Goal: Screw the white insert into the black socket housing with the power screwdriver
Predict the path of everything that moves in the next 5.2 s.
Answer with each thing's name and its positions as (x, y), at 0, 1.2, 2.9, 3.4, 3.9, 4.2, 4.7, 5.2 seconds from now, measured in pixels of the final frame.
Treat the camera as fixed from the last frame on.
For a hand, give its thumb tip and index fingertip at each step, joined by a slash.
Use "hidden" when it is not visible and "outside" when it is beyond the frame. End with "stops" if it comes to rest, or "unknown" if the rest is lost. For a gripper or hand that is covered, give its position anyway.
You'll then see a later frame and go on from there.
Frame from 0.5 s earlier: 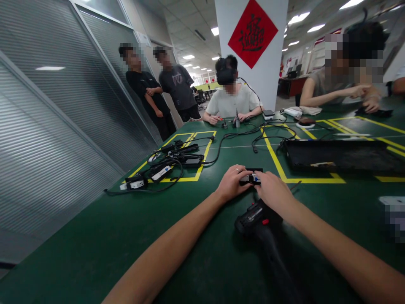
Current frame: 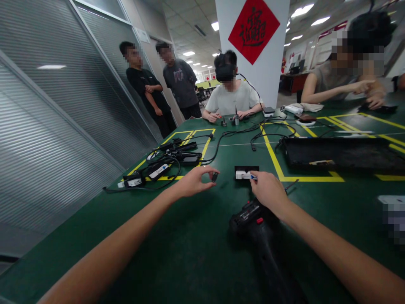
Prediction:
white insert with blue tab: (245, 175) (245, 173) hidden hidden hidden (124, 221) (130, 216) (136, 210)
black socket housing: (246, 171) (246, 168) hidden (130, 239) (130, 239) (130, 239) (137, 228) (142, 221)
small black plastic clip: (215, 177) hidden hidden (182, 197) stops
left hand: (215, 185)/(220, 174) (228, 188)/(231, 165) unknown
right hand: (251, 179)/(251, 175) (252, 175)/(253, 171) (227, 193)/(227, 177) (227, 194)/(225, 180) (227, 194)/(224, 182) (227, 195)/(225, 183) (227, 195)/(224, 185) (227, 196)/(224, 189)

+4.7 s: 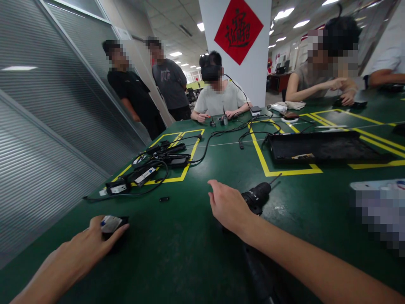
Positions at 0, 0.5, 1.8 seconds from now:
white insert with blue tab: (110, 224) (116, 217) hidden
black socket housing: (115, 235) (123, 228) hidden
right hand: (210, 194)/(208, 184) (210, 195)/(208, 188) (211, 195)/(213, 195)

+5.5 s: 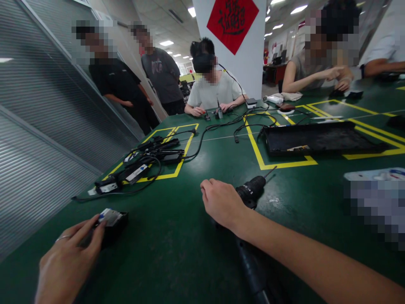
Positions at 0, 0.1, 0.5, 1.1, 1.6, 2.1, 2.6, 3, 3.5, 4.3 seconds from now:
black and red power screwdriver: (244, 215) (244, 215) (244, 215) (244, 215) (244, 215) (244, 215) (244, 215) (244, 215) (242, 217) (296, 180)
white insert with blue tab: hidden hidden (186, 182) (239, 168) (236, 170) (231, 170) (232, 169) (232, 169) (231, 170) (226, 169)
black socket housing: hidden hidden (188, 187) (235, 167) (233, 170) (231, 169) (232, 169) (232, 169) (231, 167) (226, 166)
right hand: (203, 191)/(205, 191) (203, 191)/(205, 192) (208, 180)/(210, 174) (234, 172)/(236, 167) (233, 172)/(236, 166) (232, 172)/(235, 166) (231, 172)/(235, 166) (231, 171)/(237, 167) (225, 235)/(238, 201) (277, 196)/(268, 179)

